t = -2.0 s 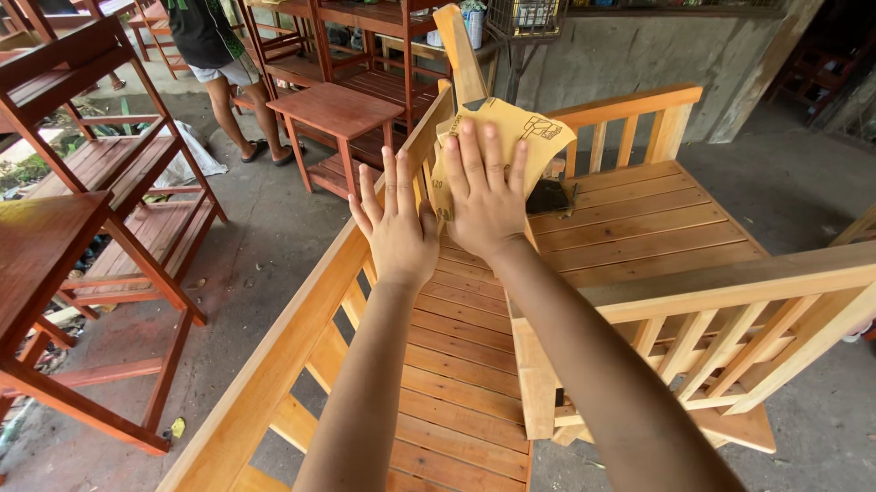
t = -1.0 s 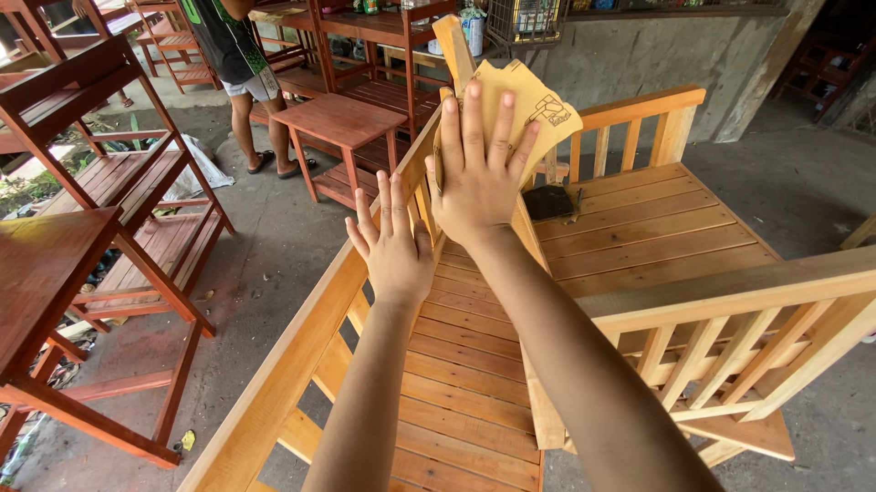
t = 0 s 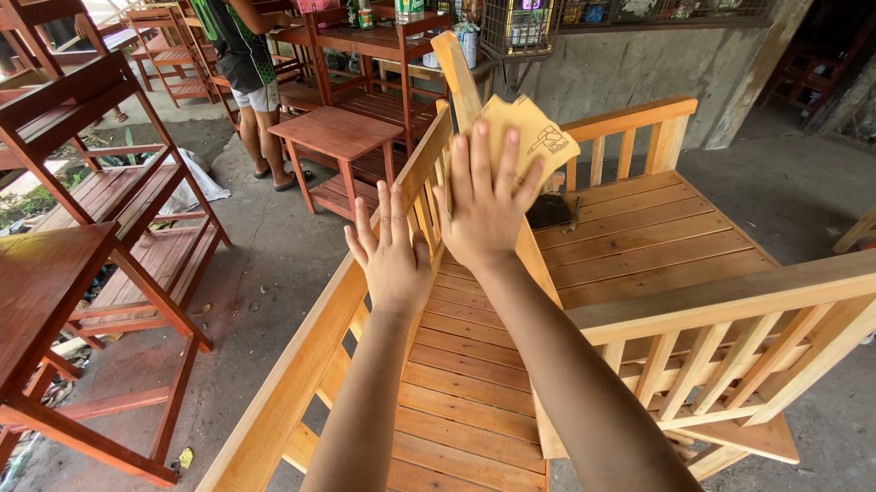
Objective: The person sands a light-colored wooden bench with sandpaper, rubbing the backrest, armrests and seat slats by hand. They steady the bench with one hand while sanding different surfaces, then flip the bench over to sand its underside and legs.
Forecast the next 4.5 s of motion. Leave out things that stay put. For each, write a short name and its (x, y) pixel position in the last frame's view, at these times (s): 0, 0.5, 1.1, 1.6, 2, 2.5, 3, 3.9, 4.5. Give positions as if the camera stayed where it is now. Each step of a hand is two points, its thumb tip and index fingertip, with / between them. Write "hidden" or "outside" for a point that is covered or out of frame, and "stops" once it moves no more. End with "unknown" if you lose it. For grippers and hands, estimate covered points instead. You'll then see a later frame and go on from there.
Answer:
tan-backed folded sandpaper sheet: (515, 145) (522, 132) (516, 165) (532, 233) (524, 318) (647, 361) (590, 268) (564, 214) (554, 193)
left hand: (414, 240)/(393, 188) (426, 233)/(405, 185) (418, 243)/(397, 194) (444, 256)/(426, 206) (458, 271)/(459, 253) (649, 368)/(631, 341) (586, 310)/(572, 280) (573, 190)/(556, 178) (574, 186)/(551, 171)
right hand: (447, 193)/(466, 153) (450, 185)/(472, 145) (462, 210)/(482, 172) (488, 263)/(521, 231) (527, 325)/(521, 305) (668, 345)/(642, 337) (669, 269)/(647, 258) (566, 194)/(555, 180) (555, 199)/(543, 186)

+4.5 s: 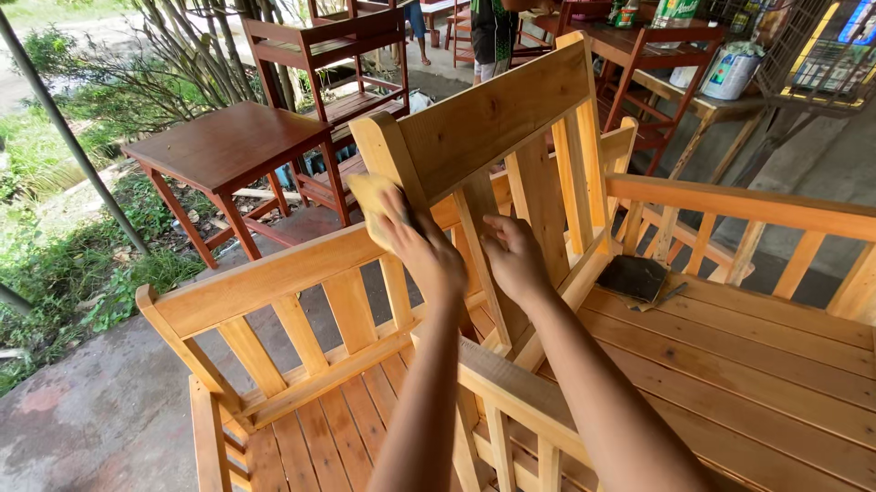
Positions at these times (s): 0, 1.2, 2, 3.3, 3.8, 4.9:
tan-backed folded sandpaper sheet: (378, 205) (381, 186) (363, 179) (389, 214) (406, 254) (402, 272)
left hand: (419, 212)/(390, 183) (437, 216)/(401, 178) (418, 189)/(376, 163) (428, 220)/(387, 204) (439, 244)/(403, 221) (412, 274)/(419, 262)
right hand: (485, 238)/(487, 219) (486, 246)/(488, 230) (487, 249)/(487, 234) (492, 255)/(499, 231) (488, 257)/(495, 238) (483, 266)/(488, 249)

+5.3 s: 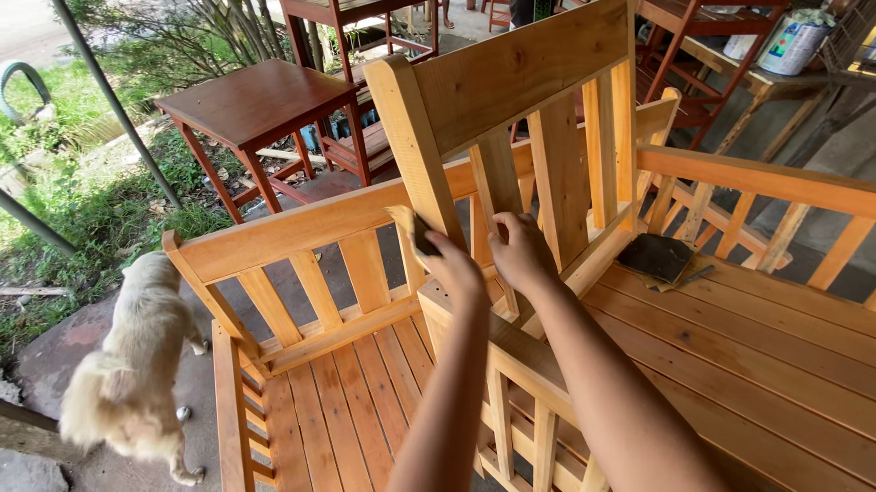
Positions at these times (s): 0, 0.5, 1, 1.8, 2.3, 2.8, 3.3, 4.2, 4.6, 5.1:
tan-backed folded sandpaper sheet: (413, 232) (423, 243) (421, 239) (422, 237) (405, 232) (420, 235) (433, 244) (405, 216) (411, 214) (417, 222)
left hand: (430, 229)/(420, 230) (441, 236)/(417, 233) (438, 239)/(417, 240) (435, 232)/(425, 229) (424, 232)/(448, 227) (436, 233)/(438, 232) (439, 229)/(423, 225) (428, 223)/(434, 222) (436, 218)/(412, 207) (431, 215)/(412, 208)

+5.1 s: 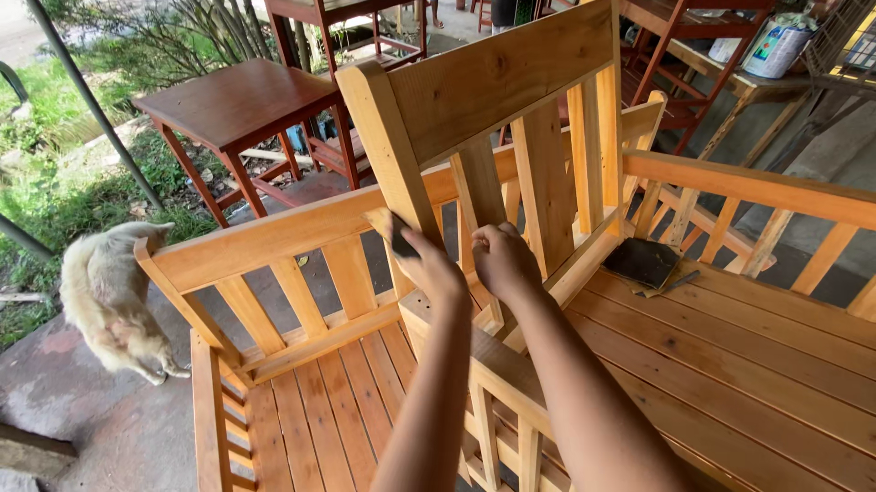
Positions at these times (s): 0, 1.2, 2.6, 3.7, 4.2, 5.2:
tan-backed folded sandpaper sheet: (393, 234) (398, 246) (377, 220) (380, 236) (386, 235) (388, 253)
left hand: (406, 227)/(388, 218) (404, 235)/(408, 237) (394, 222)/(408, 223) (396, 242)/(425, 238) (400, 230)/(417, 236) (402, 244)/(422, 254)

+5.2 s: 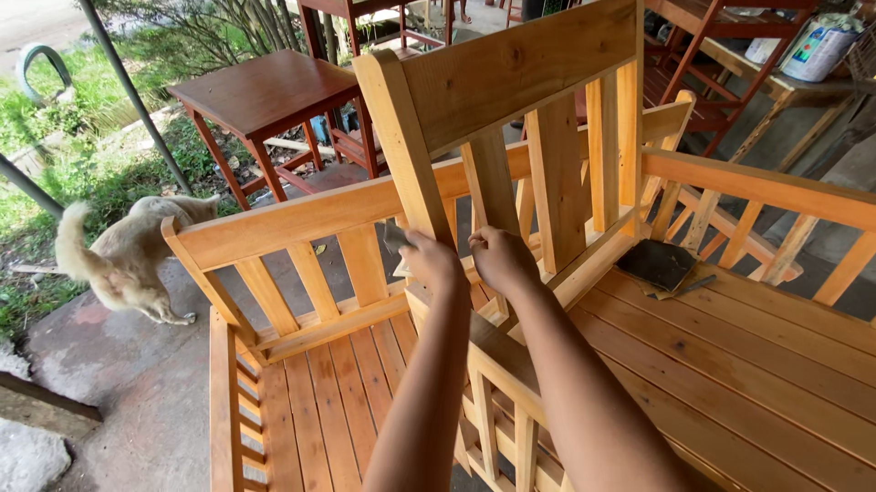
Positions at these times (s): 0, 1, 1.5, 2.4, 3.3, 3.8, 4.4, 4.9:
tan-backed folded sandpaper sheet: (397, 242) (397, 244) (398, 237) (383, 187) (382, 172) (370, 151) (442, 229) (445, 222)
left hand: (411, 234)/(431, 245) (413, 230)/(428, 237) (408, 218)/(431, 230) (402, 187)/(416, 195) (436, 201)/(381, 167) (439, 185)/(416, 133) (462, 266)/(479, 228) (437, 280)/(457, 261)
right hand: (473, 241)/(474, 239) (480, 240)/(480, 240) (479, 240)/(479, 242) (478, 239)/(478, 243) (485, 240)/(484, 242) (492, 240)/(490, 244) (501, 233)/(499, 232) (510, 229)/(505, 223)

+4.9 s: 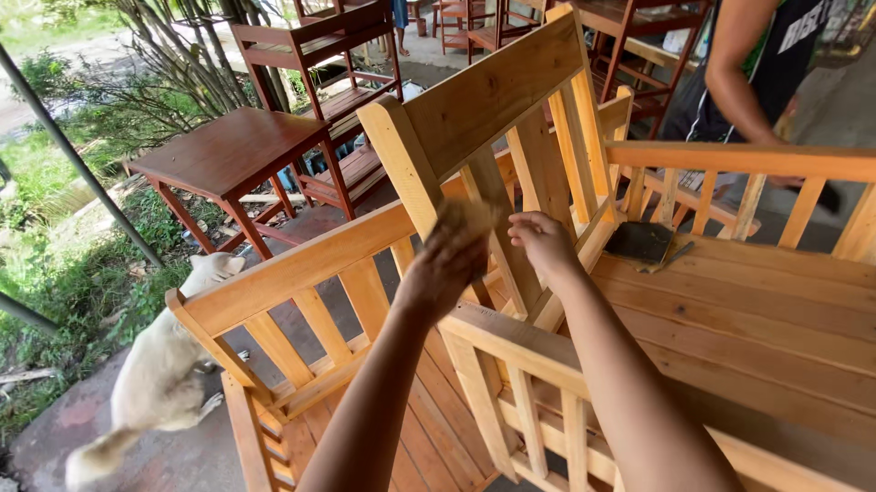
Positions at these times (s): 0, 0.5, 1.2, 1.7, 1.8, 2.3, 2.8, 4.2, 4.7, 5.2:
tan-backed folded sandpaper sheet: (465, 227) (472, 223) (460, 209) (452, 193) (468, 250) (468, 241) (482, 251) (480, 290) (478, 288) (443, 186)
left hand: (469, 280)/(483, 260) (454, 289)/(478, 272) (440, 269)/(460, 243) (440, 252)/(452, 229) (451, 278)/(460, 256) (455, 272)/(468, 246) (459, 287)/(472, 261) (448, 325)/(475, 307) (454, 328)/(476, 309) (435, 238)/(447, 208)
right hand: (519, 224)/(511, 220) (530, 242)/(525, 236) (548, 268)/(543, 264) (551, 273)/(544, 269) (547, 272)/(541, 270) (541, 273)/(535, 271) (542, 278)/(536, 275) (535, 282)/(533, 279) stops

